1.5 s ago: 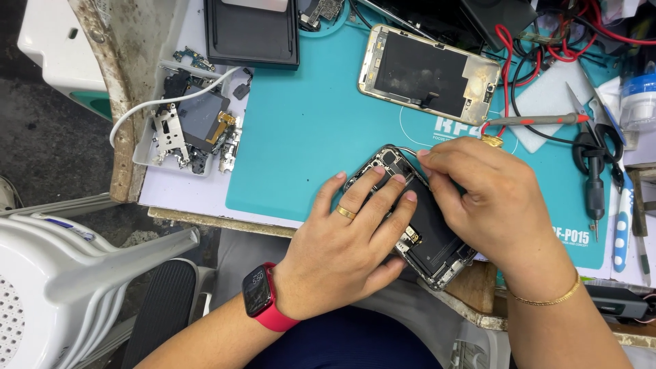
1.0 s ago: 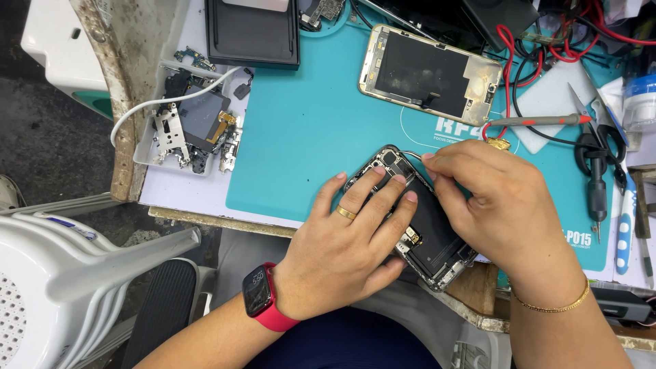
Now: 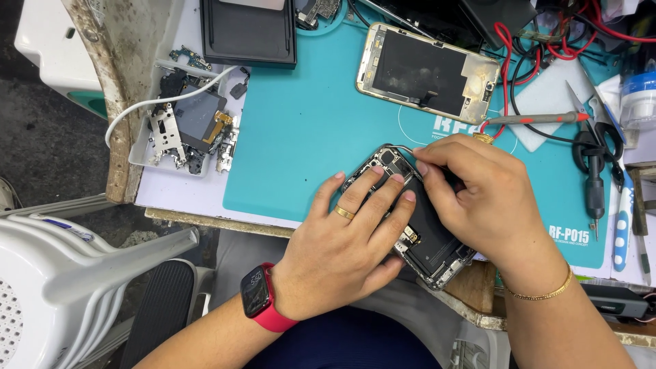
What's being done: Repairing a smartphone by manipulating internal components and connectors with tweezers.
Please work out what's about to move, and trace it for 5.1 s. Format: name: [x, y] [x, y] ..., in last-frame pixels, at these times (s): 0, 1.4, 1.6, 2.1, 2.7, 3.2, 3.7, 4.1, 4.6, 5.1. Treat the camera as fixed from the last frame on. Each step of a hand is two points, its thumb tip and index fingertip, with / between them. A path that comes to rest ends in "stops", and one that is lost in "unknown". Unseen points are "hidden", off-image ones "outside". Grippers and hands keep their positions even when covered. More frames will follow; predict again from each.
curved metal tweezers: [410, 151] [411, 150] [411, 152] [410, 151] [392, 206] [429, 147] [409, 150] stops
left hand: [402, 255]/[410, 198] [402, 256]/[410, 197] [400, 256]/[410, 197] [402, 259]/[410, 197] [371, 224]/[370, 185] [359, 228]/[381, 220] [405, 270]/[399, 214] [408, 268]/[395, 210] [407, 267]/[396, 210] [407, 261]/[397, 211]
right hand: [426, 162]/[417, 158] [427, 160]/[417, 157] [425, 160]/[414, 157] [423, 161]/[415, 156] [416, 209]/[407, 204] [438, 152]/[429, 141] [428, 158]/[421, 153] [428, 155]/[418, 152] [434, 158]/[422, 155] [431, 160]/[417, 158]

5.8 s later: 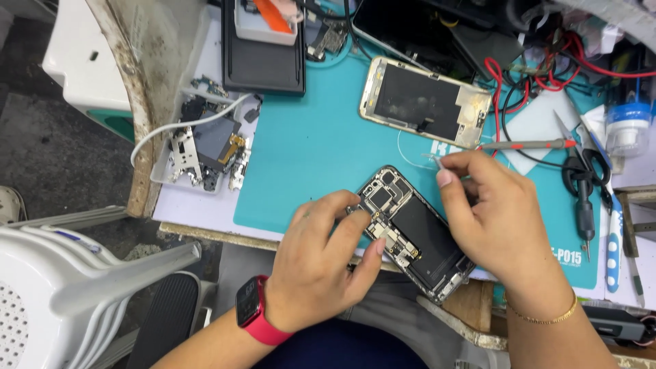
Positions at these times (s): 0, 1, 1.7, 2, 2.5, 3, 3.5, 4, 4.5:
opened smartphone body with exposed battery: [414, 234] [399, 240] stops
curved metal tweezers: [438, 164] [433, 187] [447, 186] [433, 175] stops
left hand: [380, 240]/[367, 217] [362, 272]/[407, 211] [367, 261]/[404, 209] [372, 267]/[404, 212] [369, 263]/[404, 211] [372, 266]/[402, 210] [371, 267]/[403, 210] [371, 265]/[403, 210] [374, 260]/[401, 210]
right hand: [445, 176]/[443, 168] [435, 198]/[434, 205] [452, 198]/[441, 184] [447, 192]/[436, 183] [448, 190]/[437, 181] [453, 197]/[439, 185] [454, 200]/[445, 184] stops

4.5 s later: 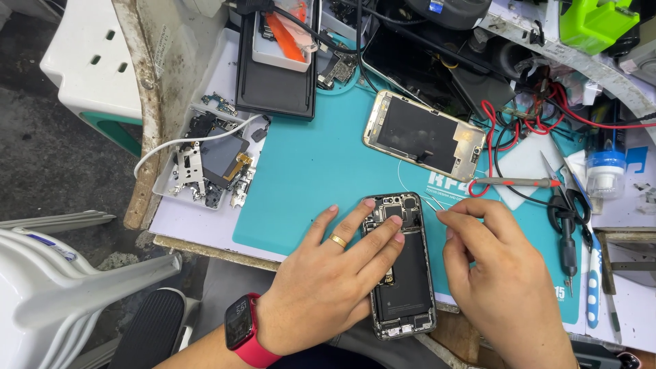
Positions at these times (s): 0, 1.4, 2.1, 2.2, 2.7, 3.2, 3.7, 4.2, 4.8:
curved metal tweezers: [435, 205] [508, 211] [488, 196] [488, 197] [484, 205] [499, 196] [470, 257] [500, 223] [477, 213]
left hand: [370, 286]/[400, 238] [367, 287]/[402, 240] [367, 288]/[402, 238] [368, 288]/[402, 239] [369, 290]/[402, 238] [365, 289]/[401, 239] [372, 264]/[385, 228] [361, 274]/[383, 273] [400, 326]/[406, 244]
right hand: [454, 234]/[441, 217] [482, 206]/[487, 205] [467, 198]/[463, 193] [465, 201]/[462, 194] [459, 204]/[453, 200] [475, 201]/[474, 197] [448, 267]/[446, 251] [474, 231]/[485, 218] [455, 203]/[447, 198]

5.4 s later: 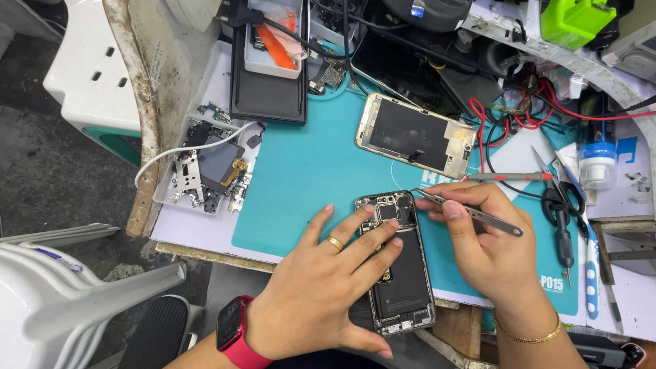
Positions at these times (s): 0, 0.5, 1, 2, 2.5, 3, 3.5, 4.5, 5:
curved metal tweezers: [469, 211] [469, 215] [472, 213] [489, 200] [472, 207] [471, 212] [467, 213] [471, 211] [473, 212]
left hand: [391, 361]/[397, 243] [397, 356]/[399, 243] [397, 352]/[398, 244] [398, 351]/[398, 243] [397, 353]/[397, 244] [397, 351]/[398, 243] [396, 348]/[397, 242] stops
right hand: [450, 202]/[444, 203] [449, 204]/[442, 206] [451, 205]/[445, 205] [465, 204]/[455, 194] [433, 200]/[448, 206] stops

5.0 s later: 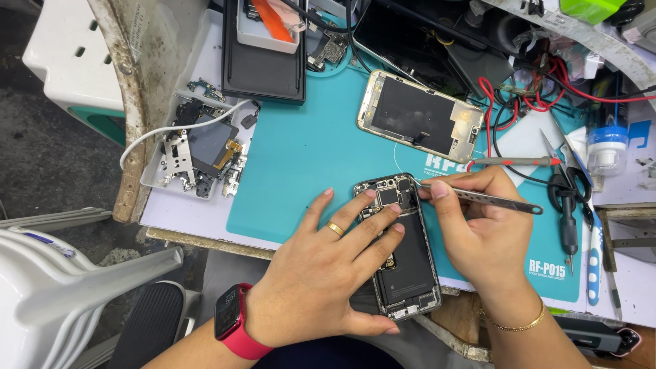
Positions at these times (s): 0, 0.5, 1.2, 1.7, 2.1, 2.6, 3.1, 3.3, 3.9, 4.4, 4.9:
curved metal tweezers: [480, 198] [474, 199] [478, 187] [477, 193] [470, 201] [473, 190] [476, 189] [479, 186] [448, 285] [493, 206] [474, 193]
left hand: [399, 334]/[400, 229] [398, 333]/[400, 229] [400, 332]/[400, 229] [398, 333]/[400, 229] [397, 332]/[400, 229] [400, 332]/[400, 229] [399, 331]/[400, 229] [401, 331]/[400, 228] [372, 257]/[381, 236] [360, 267]/[386, 252] [387, 309]/[393, 259]
right hand: [438, 183]/[451, 190] [433, 182]/[445, 189] [437, 177]/[449, 186] [435, 181]/[444, 185] [428, 182]/[439, 191] [433, 176]/[442, 185] [436, 175]/[443, 184] [438, 175]/[445, 182] [393, 285]/[407, 270] [445, 199]/[456, 201] [432, 180]/[442, 187]

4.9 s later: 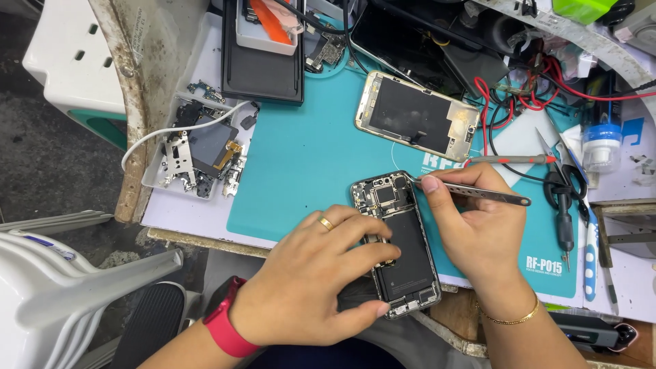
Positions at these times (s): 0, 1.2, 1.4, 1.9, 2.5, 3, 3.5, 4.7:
curved metal tweezers: [472, 192] [476, 185] [484, 200] [485, 193] [487, 193] [488, 192] [480, 198] [476, 198]
left hand: [387, 306]/[392, 256] [400, 317]/[393, 232] [408, 296]/[376, 227] [409, 316]/[397, 222] [403, 309]/[395, 224] [402, 305]/[395, 223] stops
right hand: [430, 179]/[440, 186] [433, 173]/[441, 180] [439, 189]/[446, 200] [441, 191]/[452, 202] [442, 177]/[451, 192] [442, 177]/[448, 191] [435, 181]/[442, 192] [432, 184]/[436, 190]

